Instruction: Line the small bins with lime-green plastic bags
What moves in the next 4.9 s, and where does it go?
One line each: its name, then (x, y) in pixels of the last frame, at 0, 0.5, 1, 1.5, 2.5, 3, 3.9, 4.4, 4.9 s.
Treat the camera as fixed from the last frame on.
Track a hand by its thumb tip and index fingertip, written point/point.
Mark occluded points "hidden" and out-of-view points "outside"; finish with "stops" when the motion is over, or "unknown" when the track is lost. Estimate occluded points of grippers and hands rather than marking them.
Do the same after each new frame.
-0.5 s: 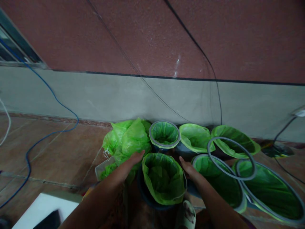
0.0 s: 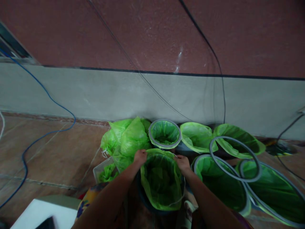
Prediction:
lime-green drawstring bag: (162, 179) (162, 176) (158, 174) (158, 175) (157, 174) (157, 175) (163, 173) (165, 184) (168, 184)
left hand: (149, 153)/(147, 153) (137, 153)/(140, 149) (176, 177)/(177, 173) (179, 184)/(184, 184) (174, 182)/(176, 187) unknown
right hand: (173, 157)/(173, 159) (184, 159)/(183, 160) (184, 168)/(183, 168) (182, 171)/(185, 173) (179, 175)/(183, 179) (178, 174)/(181, 179) (187, 171)/(187, 173) (174, 165)/(172, 158) (185, 147)/(182, 148)

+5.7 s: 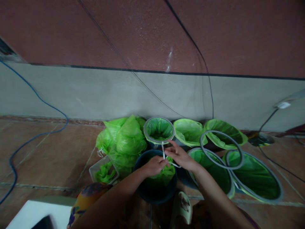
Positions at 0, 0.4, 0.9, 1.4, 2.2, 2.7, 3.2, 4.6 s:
lime-green drawstring bag: (161, 174) (155, 172) (159, 174) (160, 172) (158, 172) (160, 173) stops
left hand: (168, 161)/(170, 169) (161, 155)/(162, 159) (161, 162)/(166, 164) (160, 155)/(160, 158) (162, 154)/(161, 158) (166, 157)/(163, 160) (163, 161)/(162, 159) (160, 160)/(163, 150)
right hand: (166, 152)/(165, 142) (165, 166)/(169, 173) (163, 159)/(161, 159) (163, 154)/(163, 157) (167, 150)/(168, 156) (162, 153)/(161, 158) (163, 163)/(164, 166) (163, 158)/(159, 158)

